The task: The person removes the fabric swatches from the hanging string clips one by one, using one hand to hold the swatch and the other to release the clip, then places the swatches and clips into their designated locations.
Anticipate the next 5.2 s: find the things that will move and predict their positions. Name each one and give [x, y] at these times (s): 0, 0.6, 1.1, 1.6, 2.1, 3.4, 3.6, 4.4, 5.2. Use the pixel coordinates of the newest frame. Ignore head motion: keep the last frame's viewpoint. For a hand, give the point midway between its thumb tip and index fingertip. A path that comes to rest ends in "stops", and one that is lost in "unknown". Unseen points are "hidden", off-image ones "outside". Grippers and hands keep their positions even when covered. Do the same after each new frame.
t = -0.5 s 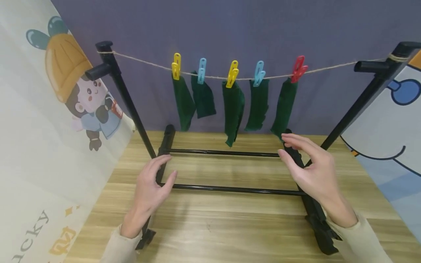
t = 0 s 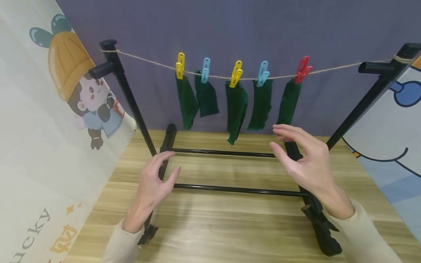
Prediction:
left hand: [178, 161] [184, 155] [183, 148] [182, 141] [179, 130] [180, 121] [181, 119] [183, 110] [185, 101]
right hand: [275, 139] [265, 128] [258, 118] [247, 112] [237, 104] [219, 93] [217, 92] [210, 82] [196, 67]

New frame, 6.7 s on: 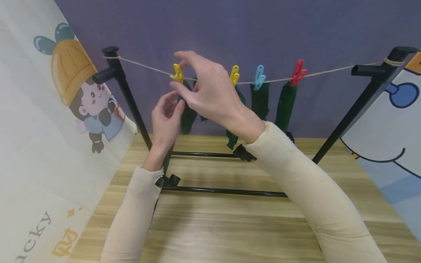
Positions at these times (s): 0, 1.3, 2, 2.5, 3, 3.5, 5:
yellow clothespin: [178, 75] [181, 72] [182, 72] [180, 72] [180, 72] [181, 71] [195, 77]
dark green fabric swatch: [188, 115] [185, 107] [182, 104] [180, 104] stops
left hand: [182, 96] [180, 99] [178, 98] [176, 97] [174, 97] [173, 97] [174, 105]
right hand: [174, 69] [178, 72] [182, 70] [181, 68] [182, 70] [183, 67] [201, 74]

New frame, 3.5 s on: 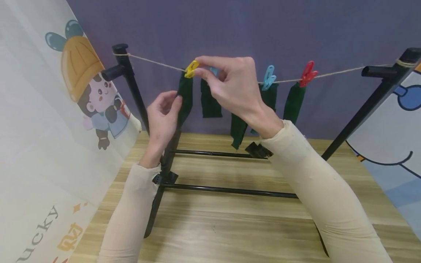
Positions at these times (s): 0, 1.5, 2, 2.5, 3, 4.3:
yellow clothespin: [191, 69] [206, 75] [208, 80] [211, 83] [211, 89] [220, 100]
dark green fabric swatch: [185, 101] [186, 104] [187, 106] [188, 115] [188, 122] [189, 136]
left hand: [182, 95] [182, 103] [181, 106] [183, 113] [183, 120] [184, 133]
right hand: [194, 65] [211, 72] [215, 77] [217, 81] [217, 87] [228, 100]

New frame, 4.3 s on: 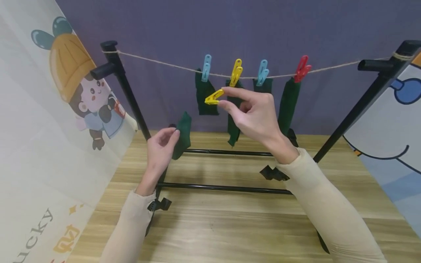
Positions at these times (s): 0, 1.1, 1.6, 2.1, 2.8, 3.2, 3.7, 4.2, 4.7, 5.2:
yellow clothespin: [214, 97] [221, 112] [228, 116] [230, 120] [238, 128] [243, 136] [253, 147] [257, 152] [261, 158] [267, 168]
dark green fabric swatch: [184, 134] [186, 149] [187, 154] [183, 159] [183, 168] [181, 173] [178, 181] [175, 191] [174, 201] [172, 204]
left hand: [179, 132] [182, 146] [183, 152] [181, 156] [179, 166] [178, 170] [174, 178] [172, 189] [173, 196] [171, 199]
right hand: [222, 98] [228, 112] [236, 118] [237, 123] [247, 130] [252, 138] [261, 148] [266, 154] [269, 160] [274, 169]

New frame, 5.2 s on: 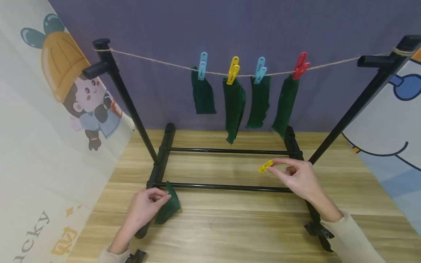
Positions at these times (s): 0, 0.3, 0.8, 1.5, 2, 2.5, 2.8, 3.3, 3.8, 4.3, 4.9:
yellow clothespin: [266, 167] [270, 169] [273, 173] [280, 195] [283, 198] [284, 202] stops
dark green fabric swatch: [170, 205] [167, 208] [163, 212] [163, 213] [162, 216] [161, 218] [161, 218] [160, 220] stops
left hand: [169, 199] [167, 201] [161, 207] [160, 203] [164, 199] [163, 200] [164, 200] [166, 198] [171, 191] [179, 186] [187, 180]
right hand: [272, 168] [277, 170] [281, 173] [285, 194] [291, 200] [295, 208] [294, 207] [288, 197] [282, 184] [278, 175] [277, 167]

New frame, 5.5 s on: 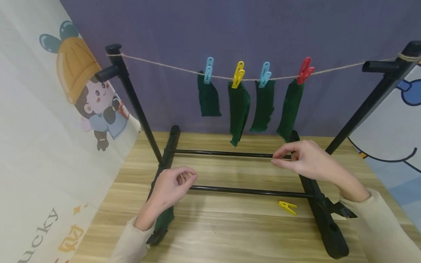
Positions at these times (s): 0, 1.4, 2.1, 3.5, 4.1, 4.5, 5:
left hand: [198, 178] [201, 155] [201, 146] [197, 126] [195, 120] [193, 113] [201, 104]
right hand: [277, 162] [265, 140] [261, 131] [242, 102] [235, 87] [226, 79] [215, 65]

